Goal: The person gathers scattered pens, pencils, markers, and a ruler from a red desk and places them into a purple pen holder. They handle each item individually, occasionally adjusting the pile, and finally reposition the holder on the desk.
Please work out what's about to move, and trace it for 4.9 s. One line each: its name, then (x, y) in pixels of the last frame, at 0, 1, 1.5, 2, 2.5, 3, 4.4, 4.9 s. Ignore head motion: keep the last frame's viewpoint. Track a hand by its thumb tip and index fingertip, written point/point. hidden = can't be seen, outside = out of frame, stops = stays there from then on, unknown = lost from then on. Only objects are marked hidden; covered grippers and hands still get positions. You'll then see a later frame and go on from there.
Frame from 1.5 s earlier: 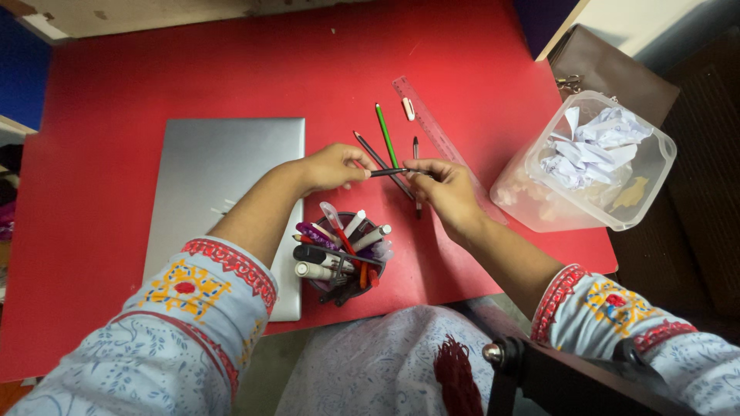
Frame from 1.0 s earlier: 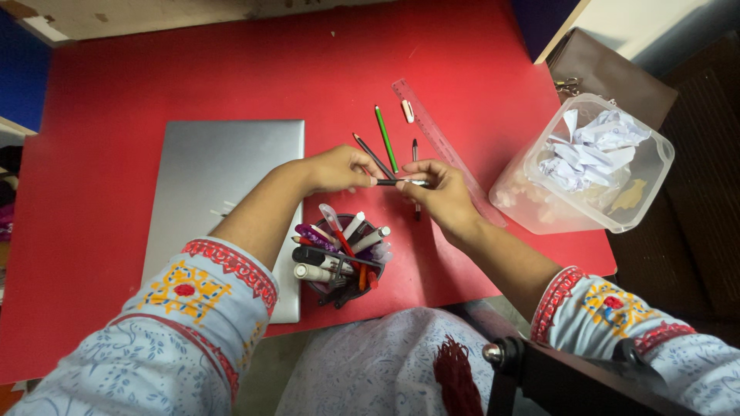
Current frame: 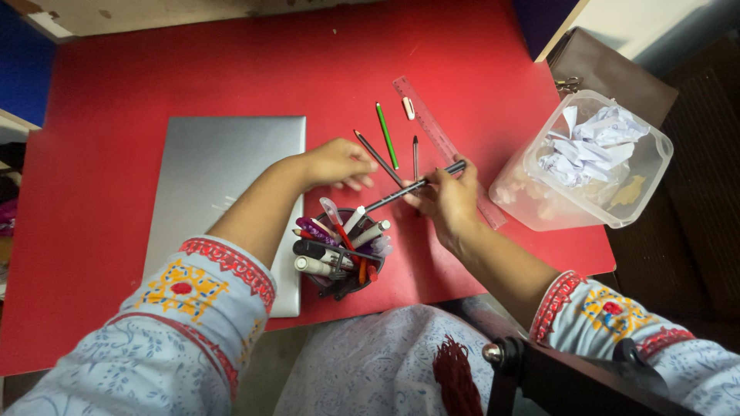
black pen: (414, 187) (439, 198) (376, 177) (363, 198) (350, 220) stops
left hand: (373, 166)/(371, 172) (361, 166)/(356, 175) (358, 171)/(353, 180) (350, 181)/(349, 182) (348, 176)/(345, 184) (341, 230)/(329, 242) (314, 235)/(308, 227) (318, 232)/(325, 224)
right hand: (438, 173)/(456, 155) (465, 142)/(454, 158) (385, 153)/(387, 150) (359, 192)/(346, 180) (414, 224)/(415, 195) (387, 275)/(373, 237) (393, 259)/(385, 240) (391, 258)/(385, 241)

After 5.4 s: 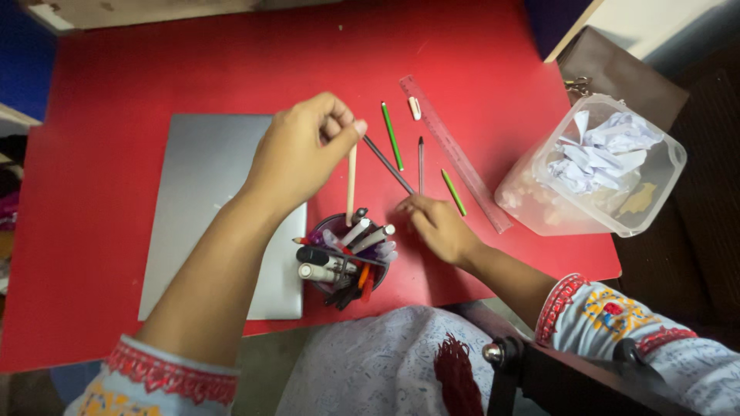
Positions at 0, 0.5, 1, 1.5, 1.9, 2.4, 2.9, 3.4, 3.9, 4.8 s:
cream pen: (351, 179) (415, 152) (432, 168) (433, 182) (442, 173) (420, 158) (413, 157) (411, 155) (410, 158) (332, 192)
white pen cap: (415, 107) (415, 107) (415, 107) (411, 103) (429, 97) (409, 106) (403, 111) (409, 123) (413, 129) (326, 154)
left hand: (362, 127)/(344, 135) (405, 117)/(401, 134) (386, 131)/(395, 94) (391, 110)/(399, 96) (422, 115)/(407, 111) (398, 115)/(402, 126) (396, 115)/(401, 125) (403, 132)/(403, 140) (406, 141)/(406, 146) (322, 162)/(316, 160)
right hand: (414, 211)/(398, 212) (423, 175)/(417, 184) (437, 193)/(433, 195) (440, 201)/(437, 201) (457, 185)/(447, 197) (435, 177)/(427, 189) (431, 177)/(421, 188) (429, 178)/(420, 188) (427, 177)/(413, 187) (435, 180)/(420, 197)

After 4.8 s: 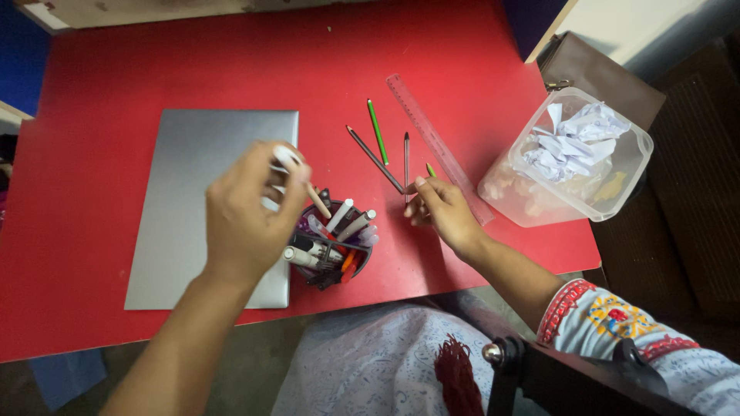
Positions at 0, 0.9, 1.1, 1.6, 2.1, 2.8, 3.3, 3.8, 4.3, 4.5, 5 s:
short lime green pencil: (432, 172) (433, 180) (437, 184) (370, 167) (289, 180) hidden hidden hidden hidden hidden hidden
long green pencil: (378, 132) (378, 132) (378, 132) (378, 132) (378, 132) (378, 132) (378, 132) (363, 146) (380, 158) stops
dark striped pencil: (376, 159) (376, 159) (376, 159) (376, 159) (376, 159) (376, 159) (376, 159) (355, 166) (369, 169) (370, 170) (343, 146)
purple pen holder: (332, 244) (332, 244) (332, 244) (332, 244) (332, 244) (332, 244) (332, 244) (332, 244) (332, 244) (334, 272) (293, 182)
left hand: (301, 164)/(295, 161) (294, 168)/(293, 174) (299, 174)/(295, 179) (319, 163)/(319, 155) (274, 146)/(278, 155) (305, 225)/(304, 223) (287, 191)/(298, 197) (303, 188)/(309, 193) (318, 222)/(313, 221) (304, 252)/(309, 238) (249, 187)/(260, 192)
right hand: (421, 180)/(406, 197) (438, 203)/(441, 195) (440, 204)/(446, 191) (389, 195)/(379, 183) (388, 178)/(379, 176) (417, 198)/(411, 201) (386, 204)/(374, 169) (378, 202)/(388, 180) (400, 201)/(404, 190) (400, 201)/(404, 193) (429, 184)/(427, 179)

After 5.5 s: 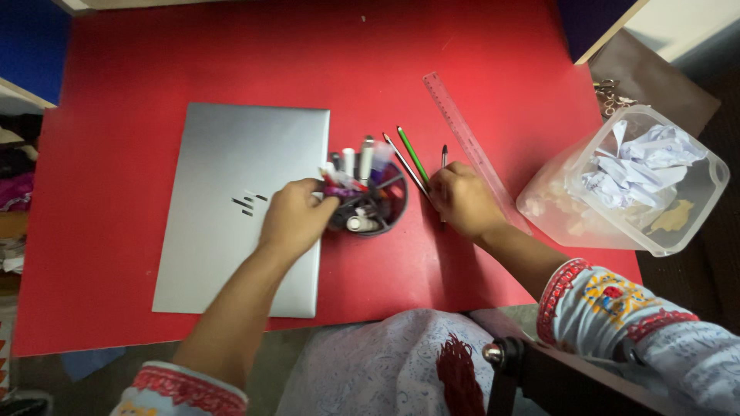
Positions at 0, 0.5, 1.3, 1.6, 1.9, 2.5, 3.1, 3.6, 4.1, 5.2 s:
long green pencil: (414, 158) (405, 144) (389, 132) (393, 132) (347, 118) (377, 163) (370, 184) stops
clear ballpoint pen with black ends: (444, 161) (444, 161) (444, 161) (444, 161) (444, 161) (447, 186) (455, 170) (471, 149) (439, 161) (414, 173)
purple pen holder: (370, 199) (392, 197) stops
left hand: (331, 201)/(323, 201) (335, 189)/(346, 200) (370, 124)/(375, 124) (378, 110)/(380, 120) (309, 98)/(322, 98) (370, 142)/(362, 143) (377, 157)/(370, 155) (399, 126)/(394, 128) (369, 120)/(364, 124) (351, 173)/(347, 169)
right hand: (435, 195)/(435, 190) (434, 185)/(437, 178) (418, 161)/(408, 153) (426, 160)/(418, 150) (458, 168)/(452, 175) (439, 198)/(455, 201) (449, 182)/(448, 177) (463, 147)/(461, 151) (424, 171)/(426, 153) (430, 208)/(441, 200)

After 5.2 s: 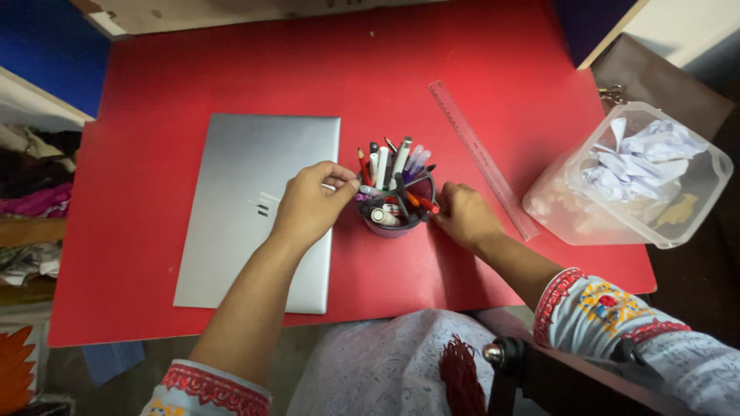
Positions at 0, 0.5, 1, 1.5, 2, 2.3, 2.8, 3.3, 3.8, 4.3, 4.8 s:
dark striped pencil: (392, 146) (431, 150) (468, 154) (423, 160) (333, 139) (384, 171) (390, 181) (387, 190) hidden hidden hidden
purple pen holder: (395, 201) (395, 201) (395, 201) (395, 201) (395, 201) (395, 201) (395, 201) (395, 201) (395, 201) (403, 203) (430, 193)
left hand: (355, 183)/(352, 179) (346, 173)/(346, 177) (357, 157)/(350, 149) (406, 142)/(393, 144) (303, 113)/(312, 118) (383, 153)/(372, 157) (391, 169)/(381, 160) (379, 160)/(371, 166) (344, 208)/(350, 184) (392, 234)/(370, 169) (422, 226)/(389, 172)
right hand: (436, 215)/(447, 207) (432, 213)/(448, 200) (448, 197)/(449, 192) (447, 194)/(439, 179) (464, 189)/(452, 179) (462, 191)/(452, 182) (460, 192)/(450, 188) (460, 193)/(449, 190) (433, 222)/(424, 179) (420, 232)/(429, 171) (452, 218)/(457, 158)

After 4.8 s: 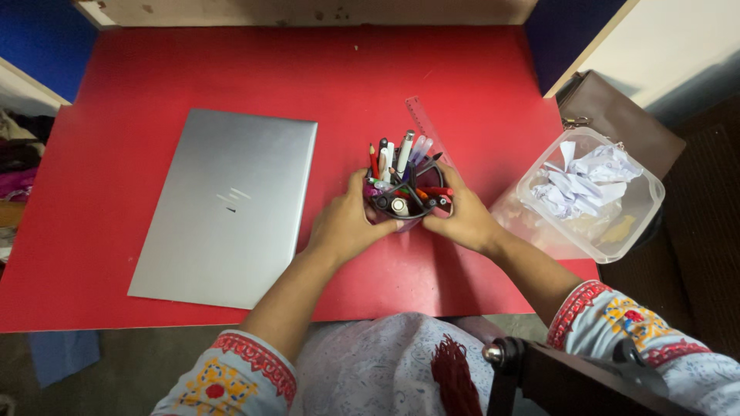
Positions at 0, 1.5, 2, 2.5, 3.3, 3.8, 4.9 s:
purple pen holder: (406, 193) (392, 206) (392, 206) (392, 206) (392, 206) (392, 206) (378, 193)
silver laptop: (234, 200) (234, 200) (234, 200) (215, 217) (228, 224) (256, 216) (253, 196)
left hand: (397, 226)/(367, 173) (281, 210)/(273, 203) (240, 222)/(232, 218) (176, 213)/(149, 200) (185, 213)/(152, 219) (213, 207)/(180, 211) (377, 233)/(351, 161)
right hand: (426, 220)/(432, 163) (425, 237)/(432, 234) (350, 267)/(348, 270) (299, 252)/(300, 241) (298, 256)/(307, 220) (311, 252)/(314, 227) (399, 225)/(409, 217)

